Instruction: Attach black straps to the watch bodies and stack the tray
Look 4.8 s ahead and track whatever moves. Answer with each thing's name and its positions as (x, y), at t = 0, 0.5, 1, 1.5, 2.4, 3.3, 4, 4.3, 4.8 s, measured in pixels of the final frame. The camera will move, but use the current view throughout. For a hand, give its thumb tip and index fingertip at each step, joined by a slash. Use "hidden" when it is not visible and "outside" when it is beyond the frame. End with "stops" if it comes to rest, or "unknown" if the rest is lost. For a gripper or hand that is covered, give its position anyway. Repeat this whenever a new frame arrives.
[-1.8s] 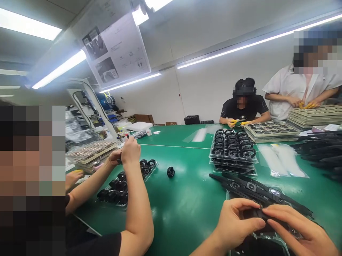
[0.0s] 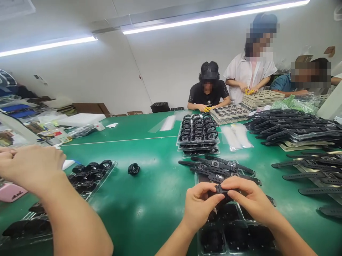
black smartwatch with strap: (218, 192) (219, 189) (219, 190) (218, 191) (220, 192) (229, 197) (226, 188) (222, 188) (223, 188)
left hand: (223, 196)/(216, 193) (223, 194)/(212, 188) (225, 198)/(220, 188) (226, 198)/(220, 189) (227, 199)/(223, 189) (220, 198)/(229, 202) (215, 194)/(222, 198) (212, 190)/(219, 190) (211, 187)/(217, 189)
right hand: (226, 192)/(220, 190) (226, 190)/(223, 189) (227, 190)/(223, 189) (225, 192)/(221, 190) (227, 192)/(224, 191) (225, 200)/(223, 196) (232, 186)/(231, 183) (227, 190)/(221, 183) (256, 191)/(258, 195)

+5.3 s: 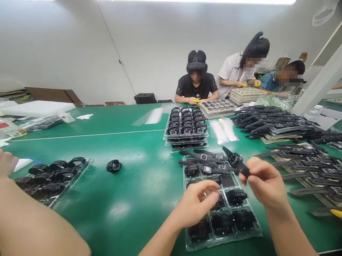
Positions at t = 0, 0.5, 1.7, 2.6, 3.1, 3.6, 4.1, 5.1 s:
black smartwatch with strap: (236, 161) (199, 177) (213, 184) (217, 195) (211, 189) (211, 192) (209, 188) (217, 192)
left hand: (218, 195)/(221, 190) (197, 175)/(197, 169) (216, 192)/(215, 175) (212, 185)/(211, 177) (203, 177)/(209, 171) (209, 181)/(210, 174) (209, 180)/(213, 178) (214, 194)/(218, 188)
right hand: (250, 177)/(253, 174) (224, 179)/(224, 164) (216, 188)/(215, 170) (227, 176)/(219, 167) (215, 183)/(206, 173) (217, 183)/(208, 174) (215, 186)/(205, 168) (220, 177)/(220, 178)

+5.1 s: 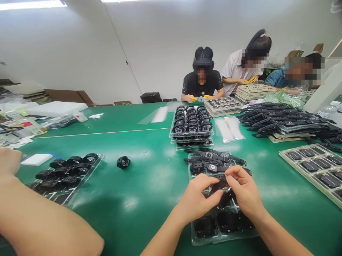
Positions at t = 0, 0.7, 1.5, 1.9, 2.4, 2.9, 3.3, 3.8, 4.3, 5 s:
black smartwatch with strap: (223, 190) (216, 191) (218, 190) (217, 181) (216, 187) (217, 195) (217, 195) (220, 193) (220, 188) (223, 185)
left hand: (220, 192)/(224, 187) (213, 183)/(218, 184) (202, 178)/(208, 184) (207, 177)/(204, 161) (218, 188)/(217, 186) (220, 181)/(219, 184) (216, 179)/(217, 183) (222, 184)/(219, 183) (218, 187)/(219, 181) (218, 193)/(228, 186)
right hand: (226, 175)/(226, 176) (217, 187)/(212, 177) (215, 188)/(214, 188) (216, 186)/(214, 182) (220, 182)/(216, 181) (219, 175)/(221, 187) (221, 175)/(225, 188) (220, 181)/(224, 187) (223, 176)/(219, 179) (227, 177)/(221, 181)

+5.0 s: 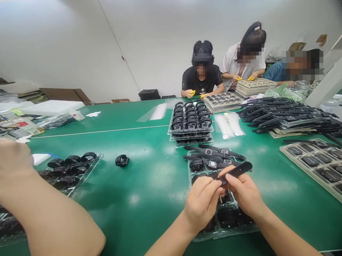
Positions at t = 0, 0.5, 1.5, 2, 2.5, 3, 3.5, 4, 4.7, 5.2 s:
black smartwatch with strap: (223, 182) (214, 189) (213, 185) (213, 180) (218, 183) (220, 181) (217, 182) (215, 183) (215, 183) (221, 173)
left hand: (218, 190)/(228, 183) (213, 174)/(210, 174) (214, 179)/(211, 171) (212, 175)/(209, 169) (228, 193)/(222, 178) (222, 186)/(220, 177) (220, 186)/(219, 176) (221, 187)/(217, 179) (218, 186)/(215, 178) (214, 178)/(213, 168)
right hand: (226, 175)/(221, 178) (219, 181)/(206, 177) (216, 184)/(211, 170) (217, 186)/(209, 171) (222, 184)/(213, 170) (230, 179)/(223, 172) (223, 181)/(218, 181) (222, 182)/(217, 183) (219, 183)/(215, 181) (230, 174)/(223, 168)

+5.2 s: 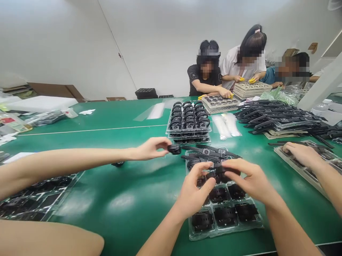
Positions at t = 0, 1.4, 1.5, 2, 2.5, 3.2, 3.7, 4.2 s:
black smartwatch with strap: (219, 171) (238, 171) stops
black smartwatch with strap: hidden (222, 153) (224, 152) (244, 147) (203, 173) (216, 200) (195, 194) (204, 179)
left hand: (212, 177)/(211, 167) (210, 176)/(213, 180) (211, 176)/(213, 180) (226, 199)/(231, 194) (204, 169)/(205, 166) (214, 175)/(223, 187) (189, 164)/(201, 166) (190, 164)/(193, 161)
right hand: (227, 173)/(221, 167) (239, 160)/(239, 160) (240, 154)/(240, 154) (264, 148)/(253, 148) (229, 171)/(228, 156) (217, 174)/(213, 168) (203, 215)/(191, 223) (226, 173)/(219, 168)

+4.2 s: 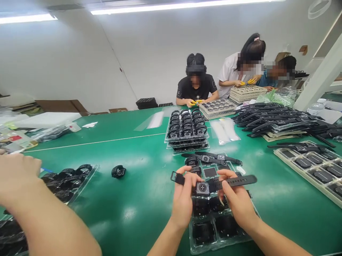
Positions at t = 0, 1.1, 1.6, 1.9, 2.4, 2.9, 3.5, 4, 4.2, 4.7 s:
black smartwatch with strap: (203, 188) (216, 197) (222, 192) (214, 197) (218, 199) (219, 199) (211, 196) (213, 196) (214, 196) (216, 224)
left hand: (187, 173)/(191, 170) (221, 201)/(224, 201) (220, 197)/(225, 191) (202, 182)/(211, 181) (215, 192)/(219, 185) unknown
right hand: (224, 181)/(218, 176) (214, 187)/(225, 201) (224, 176)/(232, 191) (228, 185)/(218, 194) (222, 185)/(217, 194) (223, 187)/(221, 184) (214, 194)/(214, 193) (216, 192)/(214, 191) (216, 193)/(213, 192) (217, 195)/(217, 201)

